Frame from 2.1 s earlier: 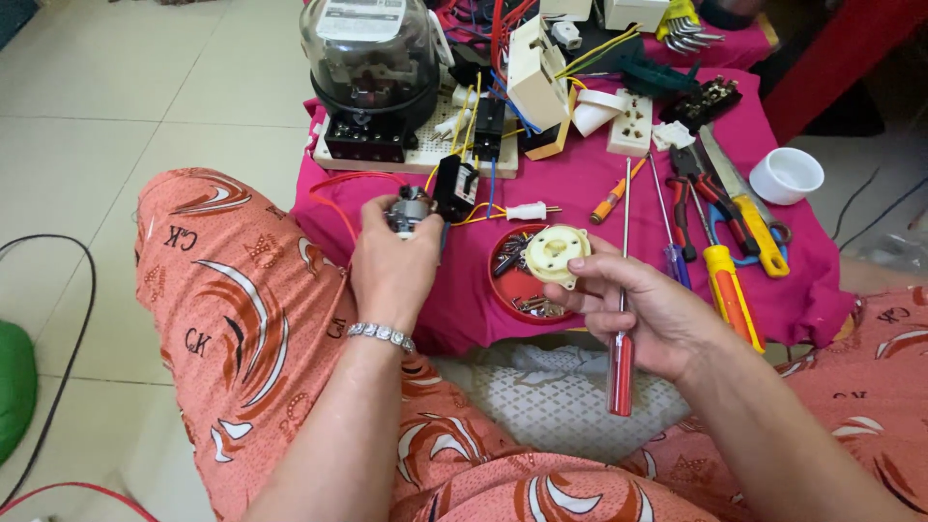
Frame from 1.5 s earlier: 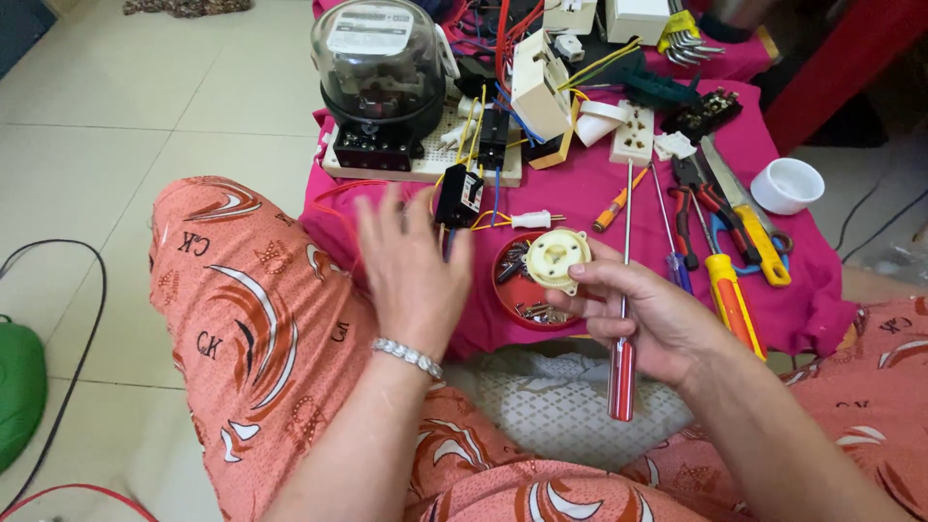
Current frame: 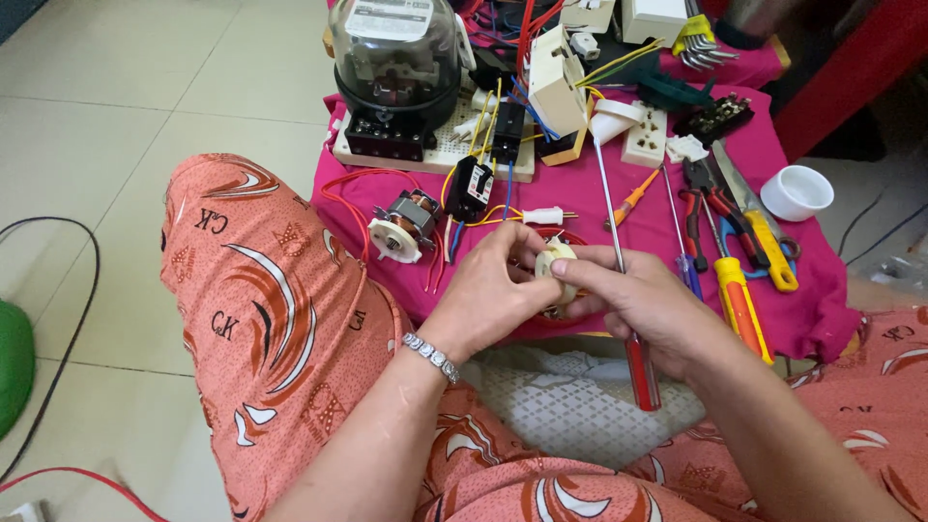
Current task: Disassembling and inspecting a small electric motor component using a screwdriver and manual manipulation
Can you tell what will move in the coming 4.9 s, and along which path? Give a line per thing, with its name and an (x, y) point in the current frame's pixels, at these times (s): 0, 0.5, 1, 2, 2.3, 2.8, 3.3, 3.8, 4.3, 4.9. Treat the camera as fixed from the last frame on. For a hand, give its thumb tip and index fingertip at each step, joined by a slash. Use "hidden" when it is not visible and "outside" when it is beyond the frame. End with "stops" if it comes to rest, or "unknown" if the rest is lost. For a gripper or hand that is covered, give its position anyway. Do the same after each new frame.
cream round plastic core: (548, 265) (544, 261) (483, 214) (480, 227) (482, 231) (496, 237) (498, 229) (498, 231) (489, 241) (487, 245)
cream plastic ring cover: (560, 271) (555, 267) (557, 251) (649, 284) (672, 286) stops
long screwdriver with clear red handle: (621, 276) (616, 287) (613, 274) (706, 278) (700, 295) (693, 351) (737, 337) (662, 319) (673, 335) (711, 321)
left hand: (559, 285)/(542, 253) (556, 283)/(544, 244) (475, 214)/(465, 196) (466, 206)/(488, 217) (456, 214)/(491, 220) (484, 224)/(493, 212) (482, 215)/(495, 209) (482, 215)/(493, 211) (478, 221)/(491, 226) (476, 227)/(489, 229)
right hand: (555, 267)/(558, 257) (557, 264)/(552, 246) (559, 235)/(561, 241) (667, 278)/(670, 270) (693, 310)/(689, 307) (693, 382)/(676, 346) (710, 363)/(698, 348) (656, 347)/(657, 337) (665, 369)/(658, 350) (715, 354)/(721, 342)

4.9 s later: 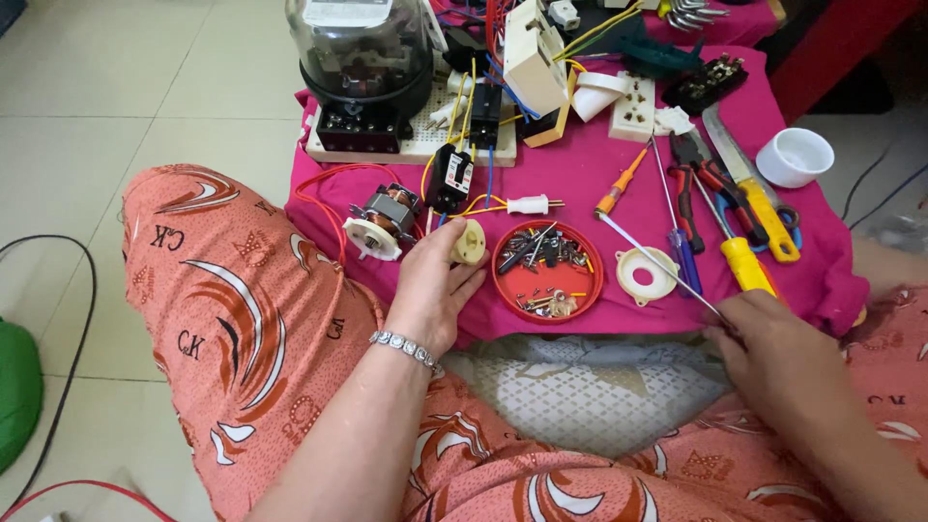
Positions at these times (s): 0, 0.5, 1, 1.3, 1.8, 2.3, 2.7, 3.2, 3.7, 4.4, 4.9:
long screwdriver with clear red handle: (709, 306) (741, 310) (922, 284) (910, 290) (884, 302) (843, 291) (865, 303) (902, 260) (664, 278) (609, 328) (596, 305)
yellow and red screwdriver: (745, 265) (764, 282) (773, 292) (773, 292) (773, 292) (766, 292) (749, 299) stops
left hand: (454, 224)/(470, 225) (459, 226)/(474, 228) (462, 227)/(475, 227) (467, 223)/(463, 234) (459, 229)/(471, 236) (457, 229)/(469, 234) (456, 233)/(465, 240) (463, 237)/(467, 237) (476, 241)/(475, 239) (466, 238)/(470, 245) (461, 237)/(464, 247)
right hand: (715, 340)/(720, 327) (739, 360)/(730, 340) (875, 319)/(867, 319) (871, 308)/(862, 313) (828, 304)/(850, 342) (787, 295)/(819, 325) (830, 337)/(832, 271) (854, 279)/(889, 252) (648, 319)/(647, 308) (607, 383)/(602, 341) (605, 337)/(616, 335)

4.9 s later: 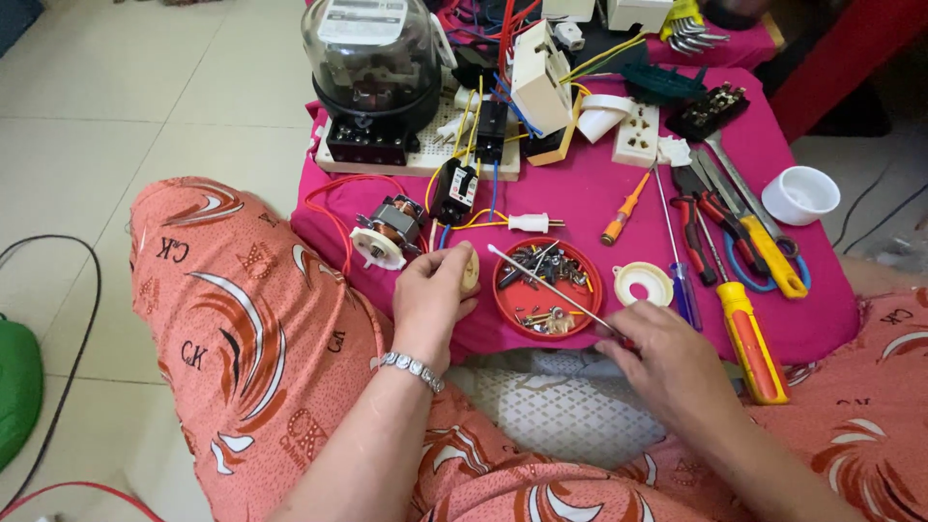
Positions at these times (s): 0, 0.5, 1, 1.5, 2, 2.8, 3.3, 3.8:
cream round plastic core: (468, 270) (468, 270) (472, 256) (477, 255) (476, 234) (480, 233) (485, 224) (488, 227)
long screwdriver with clear red handle: (596, 319) (608, 324) (596, 289) (612, 283) (611, 343) (607, 341) (597, 345) (604, 338)
left hand: (465, 249)/(467, 259) (464, 248)/(464, 255) (481, 241)/(467, 238) (480, 237)/(472, 236) (452, 220)/(476, 218) (478, 231)/(482, 208) (489, 229)/(489, 200) (493, 231)/(490, 204)
right hand: (604, 351)/(614, 349) (613, 357)/(608, 350) (587, 314)/(593, 283) (600, 305)/(606, 278) (630, 388)/(613, 343) (628, 375)/(612, 348) (627, 352)/(602, 373) (625, 356)/(608, 334)

